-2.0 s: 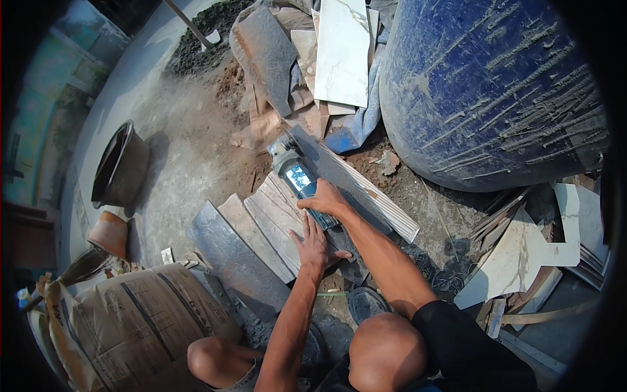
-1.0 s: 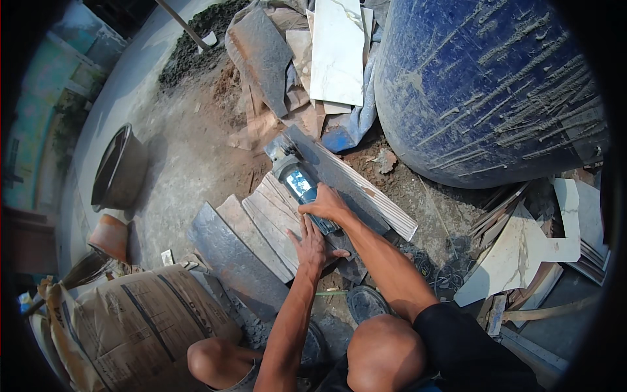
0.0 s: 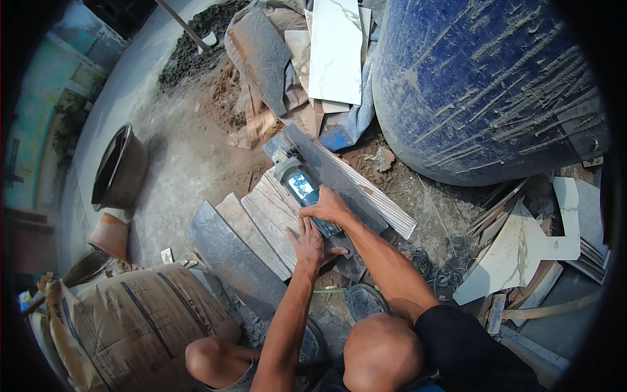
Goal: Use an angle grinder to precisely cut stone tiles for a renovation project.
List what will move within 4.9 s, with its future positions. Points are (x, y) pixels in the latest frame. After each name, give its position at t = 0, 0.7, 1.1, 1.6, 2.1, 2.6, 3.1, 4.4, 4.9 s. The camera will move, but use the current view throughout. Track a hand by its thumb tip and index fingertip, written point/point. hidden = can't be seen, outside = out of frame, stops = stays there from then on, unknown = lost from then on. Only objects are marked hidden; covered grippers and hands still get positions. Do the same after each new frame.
blue angle grinder: (299, 184) (303, 187) (304, 190) (306, 191) (307, 193) (309, 196) (311, 200) (316, 208) (318, 212)
right hand: (304, 213)/(322, 194) (306, 215)/(325, 197) (306, 219)/(325, 199) (309, 220)/(327, 202) (309, 222)/(327, 205) (314, 226)/(333, 203) (317, 229)/(334, 206) (322, 237)/(338, 214) (324, 241)/(341, 218)

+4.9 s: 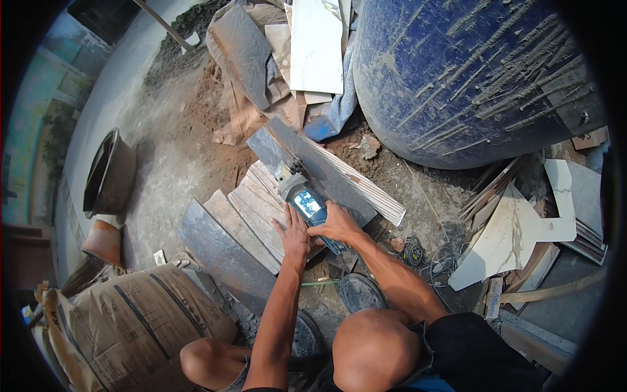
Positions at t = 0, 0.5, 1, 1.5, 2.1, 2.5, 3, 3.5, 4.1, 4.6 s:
blue angle grinder: (305, 203) (307, 203) (309, 205) (311, 207) (315, 208) (333, 202) (357, 198) (356, 199) (341, 199) (318, 205)
left hand: (320, 245)/(296, 208) (318, 241)/(296, 209) (321, 245)/(292, 208) (320, 241)/(288, 207) (325, 235)/(292, 207) (336, 242)/(307, 201) unknown
right hand: (313, 232)/(328, 208) (316, 233)/(332, 207) (317, 235)/(332, 210) (321, 239)/(334, 215) (324, 240)/(339, 215) (338, 240)/(355, 212) (359, 238)/(371, 215) (358, 239)/(371, 216) (347, 236)/(362, 209) (331, 238)/(343, 215)

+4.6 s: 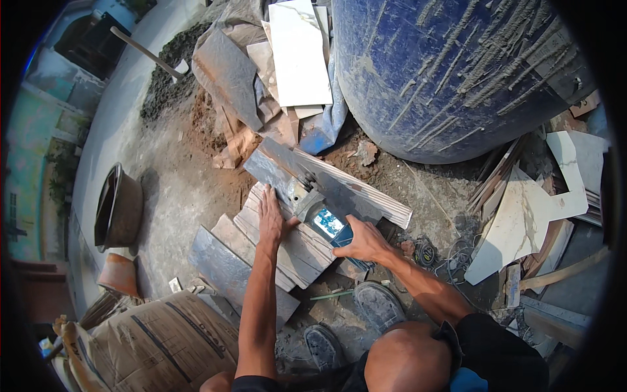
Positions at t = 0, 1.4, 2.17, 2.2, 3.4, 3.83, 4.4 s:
left hand: (297, 220)/(272, 188) (292, 226)/(271, 187) (291, 225)/(273, 186) (291, 224)/(273, 185) (284, 208)/(273, 186) (285, 208)/(273, 187) (290, 210)/(273, 186)

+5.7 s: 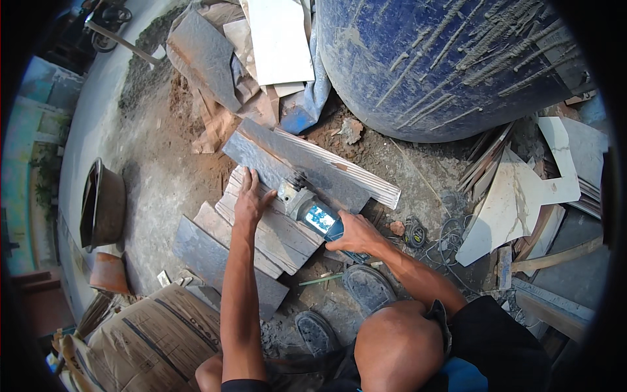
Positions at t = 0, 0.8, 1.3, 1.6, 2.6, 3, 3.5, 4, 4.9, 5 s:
blue angle grinder: (315, 215) (320, 219) (325, 223) (326, 223) (332, 227) (334, 228) (337, 232) (340, 233) stops
right hand: (332, 246)/(342, 220) (338, 249)/(347, 222) (342, 254)/(352, 222) (343, 254)/(353, 222) (349, 259)/(358, 233) (351, 260)/(359, 231) (354, 262)/(363, 236) (357, 264)/(366, 237) (362, 268)/(369, 240) (363, 268)/(370, 240)

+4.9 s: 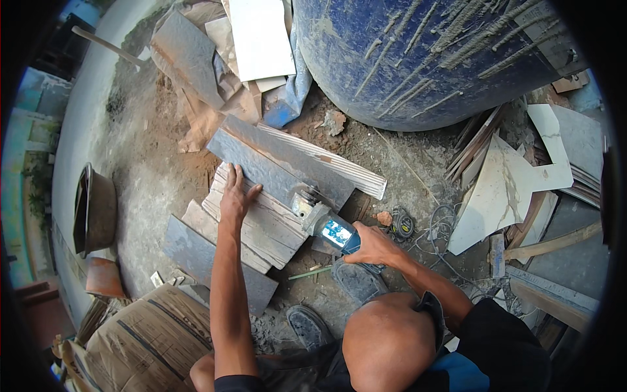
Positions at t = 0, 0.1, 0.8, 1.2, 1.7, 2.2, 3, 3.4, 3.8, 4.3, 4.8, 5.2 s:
blue angle grinder: (330, 228) (331, 228) (335, 230) (338, 233) (341, 236) (346, 239) stops
right hand: (350, 259)/(357, 231) (351, 260)/(358, 232) (353, 262)/(360, 233) (355, 265)/(362, 234) (359, 267)/(367, 239) (363, 270)/(371, 243) (364, 269)/(372, 243) unknown

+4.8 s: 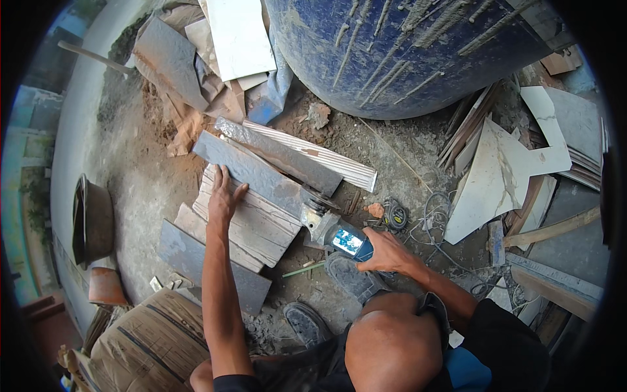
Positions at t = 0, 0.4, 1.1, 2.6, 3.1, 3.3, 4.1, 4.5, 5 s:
blue angle grinder: (341, 236) (341, 237) (341, 237) (322, 221) (369, 231) (393, 225) (431, 202) stops
left hand: (247, 185)/(223, 166) (247, 185)/(224, 166) (247, 185)/(224, 166) (335, 236)/(326, 220) (377, 243)/(373, 228) (392, 249)/(379, 227) (287, 227)/(278, 218) (210, 206)/(200, 200) (164, 245)/(151, 234)
right hand: (360, 266)/(368, 240) (359, 265)/(367, 239) (359, 267)/(367, 240) (340, 255)/(347, 228) (376, 262)/(384, 236) (394, 259)/(402, 237) (424, 231)/(442, 215) (427, 229)/(444, 214) (427, 225)/(446, 212)

